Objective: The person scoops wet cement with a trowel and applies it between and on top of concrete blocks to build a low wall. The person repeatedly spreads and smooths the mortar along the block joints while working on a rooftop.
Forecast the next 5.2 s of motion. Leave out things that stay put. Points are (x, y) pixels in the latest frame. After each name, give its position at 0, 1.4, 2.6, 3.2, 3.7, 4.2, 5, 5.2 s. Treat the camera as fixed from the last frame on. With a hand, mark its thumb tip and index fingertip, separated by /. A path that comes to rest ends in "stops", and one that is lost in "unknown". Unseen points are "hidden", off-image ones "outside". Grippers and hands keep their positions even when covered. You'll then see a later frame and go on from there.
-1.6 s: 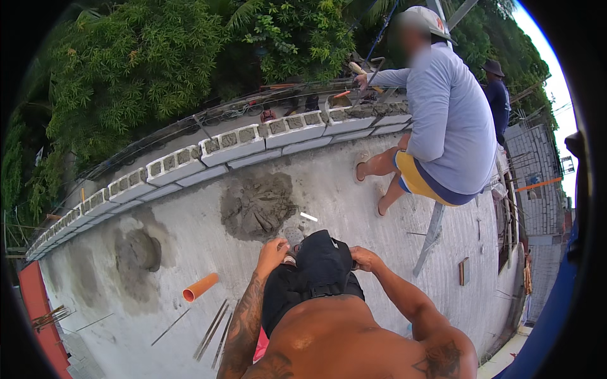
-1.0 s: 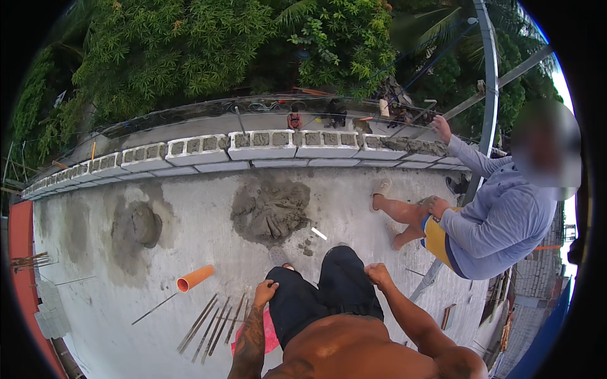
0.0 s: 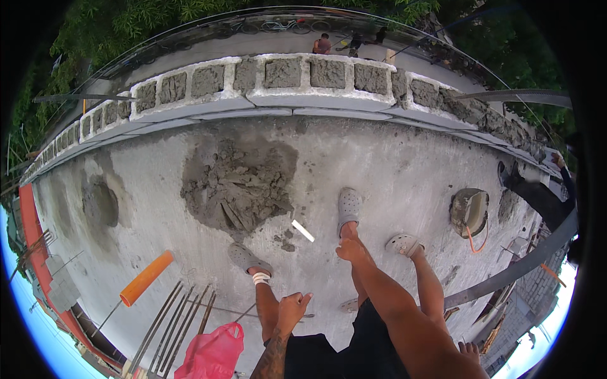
white-handled masonry trowel: (286, 217) (286, 185) (269, 180) (306, 176) (260, 189) (390, 189) (430, 133) (437, 129)
left hand: (310, 296)/(300, 304) (303, 270)/(300, 266) (304, 264)/(304, 261) (292, 260)/(292, 255) (297, 267)/(297, 263) (310, 275)/(307, 271) (309, 274)/(306, 272) (306, 273)/(303, 270)
right hand: (336, 248)/(339, 242) (291, 191)/(298, 186) (272, 186)/(282, 185) (314, 187)/(323, 194) (268, 187)/(278, 201) (410, 197)/(421, 211) (430, 164)/(434, 164) (438, 157)/(438, 162)

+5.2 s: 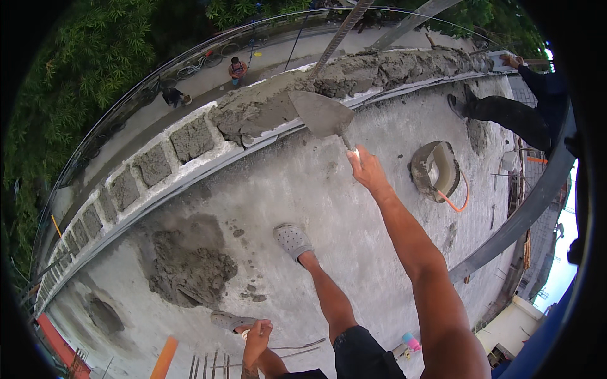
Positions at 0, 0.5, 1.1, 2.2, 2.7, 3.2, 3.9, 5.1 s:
white-handled masonry trowel: (331, 121) (302, 191) (243, 265) (243, 226) (192, 252) (210, 246) (196, 242) (198, 253)
left hand: (270, 326)/(268, 323) (291, 327)/(289, 323) (277, 337)/(274, 331) (272, 333)/(271, 327) (267, 330)/(268, 326) (263, 327)/(264, 322) (259, 326)/(261, 320) (266, 325)/(267, 320)
right hand: (348, 153)/(355, 156) (313, 228)/(319, 237) (250, 268)/(257, 279) (251, 237)/(265, 242) (203, 264)/(212, 258) (221, 258)/(236, 257) (201, 247)/(214, 237) (205, 250)/(222, 252)

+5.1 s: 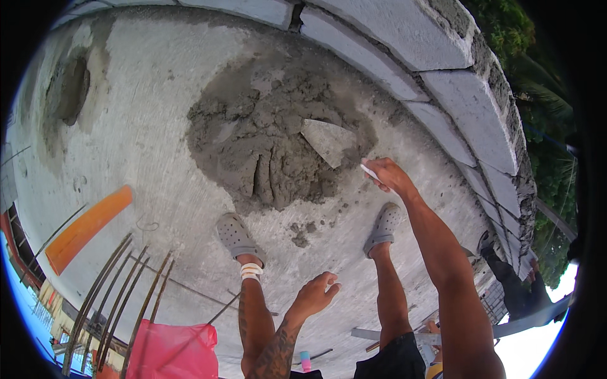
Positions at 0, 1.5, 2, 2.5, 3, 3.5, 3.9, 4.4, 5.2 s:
white-handled masonry trowel: (337, 148) (334, 138) (343, 147) (338, 144) (328, 143) (337, 136) (354, 195) (533, 176) (484, 178)
left hand: (338, 286)/(332, 279) (341, 284)/(337, 276) (333, 276)/(328, 269) (337, 285)/(331, 276) (335, 283)/(330, 276) (333, 281)/(328, 274) (320, 277)/(315, 270) (323, 291)/(316, 283) (330, 288)/(324, 281)
right hand: (363, 158)/(369, 177) (343, 168)/(349, 155) (359, 176)/(364, 180) (349, 151)/(350, 163) (343, 178)/(346, 185) (349, 154)/(349, 165) (388, 208)/(382, 230) (538, 208)/(535, 208) (476, 210)/(472, 211)

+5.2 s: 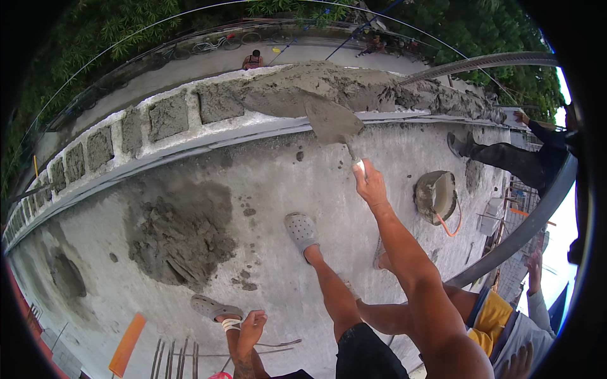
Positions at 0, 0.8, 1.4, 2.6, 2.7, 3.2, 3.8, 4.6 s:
white-handled masonry trowel: (339, 128) (248, 229) (221, 240) (199, 229) (197, 241) (248, 119) (286, 157) (214, 234)
left hand: (265, 318)/(263, 314) (278, 320)/(274, 315) (254, 321)/(252, 314) (258, 313)/(257, 308) (257, 313)/(256, 308) (257, 306)/(256, 301) (260, 306)/(259, 302) (243, 312)/(243, 307)
right hand: (353, 167)/(358, 167) (259, 260)/(263, 260) (225, 252)/(232, 250) (208, 235)/(222, 246) (208, 244)/(225, 256) (275, 142)/(309, 135) (282, 212)/(283, 210) (220, 246)/(225, 241)

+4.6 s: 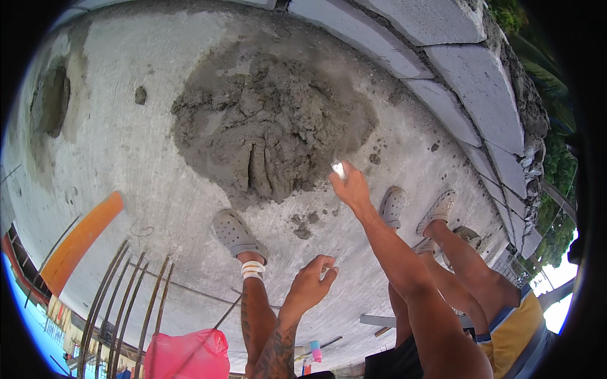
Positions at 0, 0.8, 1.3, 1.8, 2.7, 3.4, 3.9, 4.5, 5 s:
white-handled masonry trowel: (332, 154) (342, 154) (364, 161) (528, 83) (485, 136) (299, 96) (331, 114) (308, 133) (295, 129)
left hand: (335, 272)/(331, 263) (338, 276)/(335, 267) (322, 269)/(319, 262) (324, 264)/(319, 256) (330, 266)/(326, 259) (353, 281)/(349, 272) (348, 276)/(344, 268) (350, 279)/(347, 271) (343, 271)/(340, 263)
right hand: (332, 173)/(336, 171) (343, 183)/(350, 183) (386, 196)/(385, 194) (540, 127)/(541, 118) (479, 177)/(463, 183) (311, 111)/(317, 107) (326, 137)/(333, 133) (313, 159)/(324, 161) (306, 172)/(312, 176)

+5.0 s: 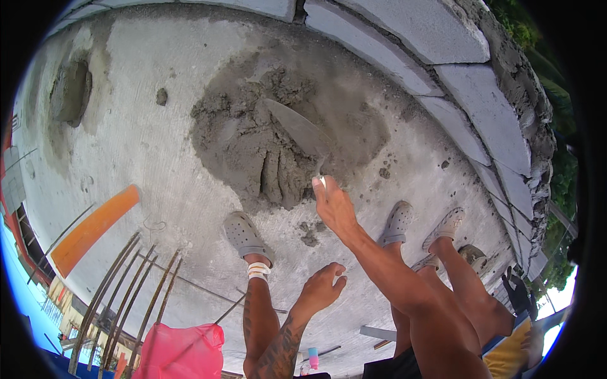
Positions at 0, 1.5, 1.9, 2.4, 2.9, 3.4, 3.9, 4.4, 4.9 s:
white-handled masonry trowel: (308, 140) (509, 13) (544, 111) (466, 112) (353, 98) (338, 158) (344, 181) (319, 187) (341, 203)
left hand: (344, 280)/(342, 272) (336, 276)/(333, 267) (335, 275)/(331, 267) (336, 277)/(333, 269) (347, 282)/(343, 273) (342, 278)/(341, 270) (336, 280)/(334, 272) (310, 274)/(308, 264) (300, 265)/(299, 254)
right hand: (315, 182)/(322, 186) (543, 72)/(540, 75) (522, 185)/(525, 171) (449, 167)/(441, 173) (366, 117)/(373, 109) (349, 192)/(362, 187) (350, 220)/(357, 222) (320, 209)/(324, 217) (327, 245)/(334, 241)

